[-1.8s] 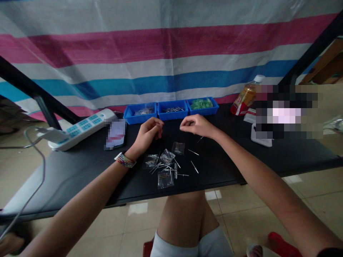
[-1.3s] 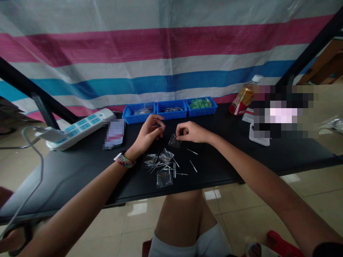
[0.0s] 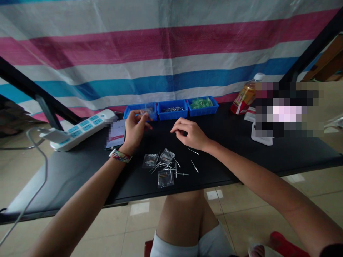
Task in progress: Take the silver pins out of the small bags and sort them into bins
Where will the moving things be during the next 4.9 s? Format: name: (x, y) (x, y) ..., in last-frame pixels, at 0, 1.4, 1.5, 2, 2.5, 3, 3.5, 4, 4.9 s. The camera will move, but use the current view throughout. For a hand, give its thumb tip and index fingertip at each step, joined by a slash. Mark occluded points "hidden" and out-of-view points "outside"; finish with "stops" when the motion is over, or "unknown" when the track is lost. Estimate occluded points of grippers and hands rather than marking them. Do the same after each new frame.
small clear plastic bag: (168, 156) (171, 130) (171, 126) (170, 128) (168, 129) (170, 129) (168, 130) (155, 116) hidden
silver pin: hidden (168, 150) (168, 150) (168, 150) (168, 150) (168, 150) (168, 150) (168, 150) (172, 134)
left hand: (150, 113)/(145, 114) (166, 127)/(167, 131) (169, 131)/(168, 133) (171, 131)/(167, 131) (165, 123)/(167, 137) (169, 129)/(167, 131) (170, 129)/(165, 133) (155, 118)/(151, 115) (164, 126)/(166, 129)
right hand: (176, 132)/(171, 135) (173, 128)/(172, 124) (175, 124)/(174, 121) (173, 127)/(173, 123) (172, 129)/(170, 129) (173, 127)/(171, 120) (169, 129)/(172, 128) (172, 133)/(171, 130) (171, 134)/(171, 133)

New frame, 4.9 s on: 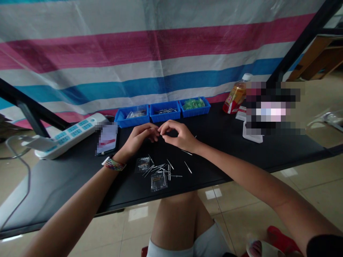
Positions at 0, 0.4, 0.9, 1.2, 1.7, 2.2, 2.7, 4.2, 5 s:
silver pin: (164, 137) (165, 130) (162, 129) (163, 129) (161, 130) hidden hidden hidden hidden
silver pin: hidden hidden hidden hidden hidden (192, 140) (192, 140) (164, 131) (163, 132)
left hand: (156, 129)/(159, 132) (161, 132)/(162, 138) (161, 132)/(157, 134) (161, 132)/(157, 134) (158, 130)/(156, 134) (157, 131)/(156, 134) (157, 132)/(156, 134) (162, 133)/(157, 133) (163, 134)/(158, 134)
right hand: (163, 137)/(164, 136) (164, 131)/(167, 128) (164, 129)/(167, 127) (164, 129)/(169, 128) (163, 132)/(168, 129) (175, 117)/(173, 111) (194, 139)/(191, 136) (165, 132)/(170, 129) (165, 134)/(168, 130)

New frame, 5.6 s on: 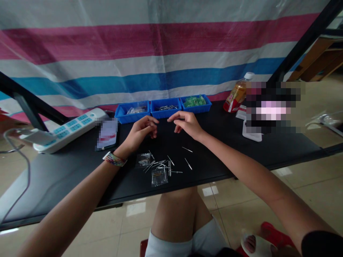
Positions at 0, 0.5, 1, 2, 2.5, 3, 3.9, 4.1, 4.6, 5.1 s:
small clear plastic bag: (160, 176) (160, 176) (160, 160) (166, 152) stops
pile of silver pins: (161, 165) (161, 166) (167, 162) (171, 149) stops
silver pin: hidden hidden hidden (174, 135) (163, 130) (164, 127) hidden hidden hidden hidden
left hand: (158, 127)/(157, 123) (158, 128)/(158, 124) (157, 128)/(158, 125) (160, 130)/(161, 130) (162, 129)/(158, 135) (161, 128)/(159, 132) (157, 127)/(157, 124) (156, 127)/(157, 125) stops
right hand: (173, 124)/(168, 121) (161, 162)/(157, 162) (157, 162)/(151, 160) (179, 140)/(180, 138) (164, 131)/(168, 129) (164, 128)/(170, 125) (177, 112)/(175, 106) (176, 121)/(172, 121) (171, 139)/(168, 140) (163, 135)/(163, 136)

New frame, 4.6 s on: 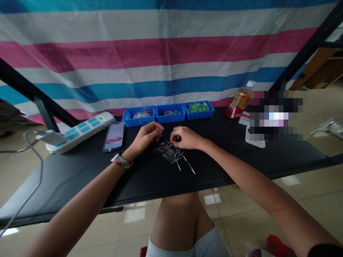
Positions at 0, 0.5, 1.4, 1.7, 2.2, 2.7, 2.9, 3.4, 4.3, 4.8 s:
silver pin: hidden (164, 138) (167, 129) (167, 128) (167, 129) hidden hidden hidden hidden hidden
right hand: (174, 142)/(172, 144) (167, 139)/(168, 139) (169, 128)/(172, 128) (168, 131)/(172, 128) (168, 131)/(173, 128) (181, 117)/(179, 115) (175, 134)/(172, 134) (174, 146)/(172, 146) (167, 131)/(171, 130) (168, 129)/(173, 128)

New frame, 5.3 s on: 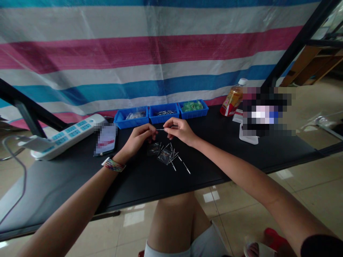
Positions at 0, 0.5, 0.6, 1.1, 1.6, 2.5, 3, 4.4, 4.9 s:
silver pin: (160, 129) (163, 117) hidden hidden hidden hidden hidden hidden hidden
silver pin: hidden hidden hidden hidden (164, 138) (162, 132) (162, 131) hidden hidden
right hand: (163, 131)/(165, 128) (167, 122)/(169, 118) (171, 117)/(172, 111) (167, 144)/(165, 145) (168, 139)/(168, 138) (164, 131)/(167, 130) (164, 132)/(168, 129) (163, 140)/(159, 142) (165, 141)/(166, 140)

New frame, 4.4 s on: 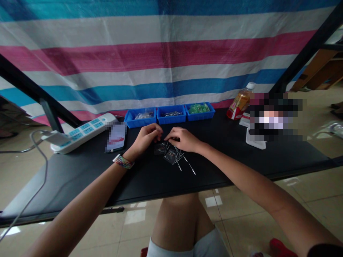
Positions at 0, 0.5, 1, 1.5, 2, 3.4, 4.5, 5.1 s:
silver pin: hidden (167, 140) (169, 133) (168, 131) (168, 131) hidden hidden hidden
left hand: (163, 131)/(162, 134) (164, 132)/(164, 136) (169, 134)/(165, 136) (166, 130)/(164, 137) (166, 132)/(163, 134) (164, 131)/(164, 134) (166, 132)/(163, 136) (167, 133)/(163, 131)
right hand: (170, 140)/(166, 142) (171, 141)/(172, 140) (169, 135)/(172, 132) (170, 132)/(174, 130) (170, 132)/(174, 131) (169, 143)/(169, 143) (170, 133)/(173, 130) (173, 127)/(176, 125)

